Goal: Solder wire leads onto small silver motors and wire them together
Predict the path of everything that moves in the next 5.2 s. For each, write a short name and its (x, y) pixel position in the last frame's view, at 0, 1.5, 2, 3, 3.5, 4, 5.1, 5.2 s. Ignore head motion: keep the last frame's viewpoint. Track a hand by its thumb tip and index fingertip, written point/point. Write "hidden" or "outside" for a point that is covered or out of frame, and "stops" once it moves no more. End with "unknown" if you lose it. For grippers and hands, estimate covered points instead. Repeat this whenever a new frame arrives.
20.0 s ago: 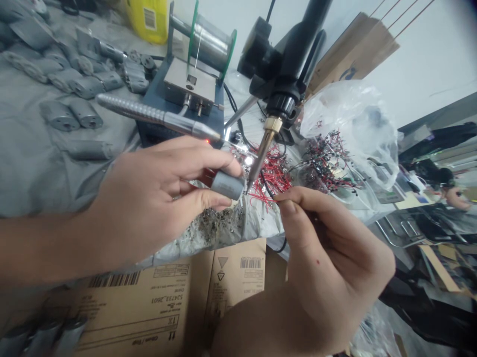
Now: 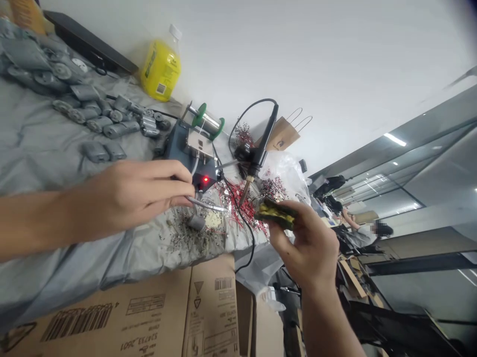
yellow and green sponge: (275, 213) (267, 214) (264, 212) (247, 212) (245, 212) (252, 211) (251, 205) (240, 206)
metal solder feed tube: (206, 205) (202, 177) (202, 177) (211, 177) (210, 176) stops
left hand: (187, 198)/(196, 200) (169, 152)/(174, 154) (171, 154)/(174, 155) (172, 155)/(175, 157) (171, 155)/(175, 156) (171, 154)/(174, 155) (168, 158)/(176, 159) (167, 157)/(175, 160)
right hand: (271, 223)/(273, 206) (265, 224)/(270, 214) (264, 221)/(261, 211) (247, 219)/(247, 205) (247, 219)/(247, 205) (250, 221)/(250, 209) (268, 210)/(250, 201) (260, 210)/(242, 202)

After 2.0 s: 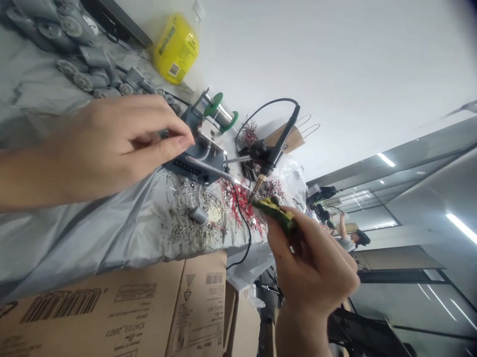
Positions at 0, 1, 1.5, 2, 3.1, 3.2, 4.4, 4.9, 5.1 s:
yellow and green sponge: (275, 213) (251, 211) (250, 211) (258, 211) (264, 205) (252, 205) (254, 212) (254, 212) (266, 206)
metal solder feed tube: (212, 170) (221, 170) (220, 169) (217, 168) (218, 168) stops
right hand: (273, 223)/(274, 212) (251, 219)/(253, 204) (251, 218)/(253, 204) (254, 220)/(255, 208) (280, 212)/(267, 201) (272, 211)/(257, 201) (272, 215)/(259, 198) (273, 214)/(267, 198) (277, 214)/(274, 199)

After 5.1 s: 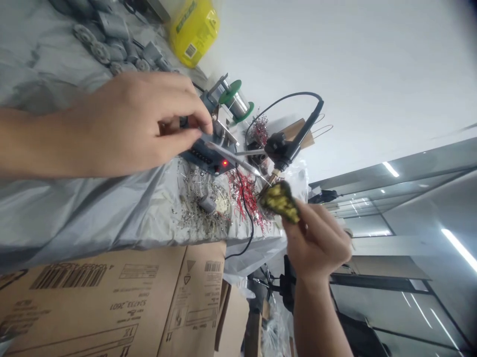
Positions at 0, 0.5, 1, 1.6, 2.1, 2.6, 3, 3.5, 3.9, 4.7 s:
yellow and green sponge: (279, 201) (274, 201) (255, 198) (255, 204) (258, 204) (260, 204) (261, 204) (261, 204) (260, 203) (260, 198)
right hand: (288, 210)/(290, 195) (270, 206)/(273, 222) (254, 203)/(263, 224) (262, 208)/(271, 228) (265, 208)/(268, 226) (263, 212)/(259, 218) (267, 214)/(270, 230) (269, 213)/(281, 236) (271, 213)/(276, 232) (281, 224)/(269, 242)

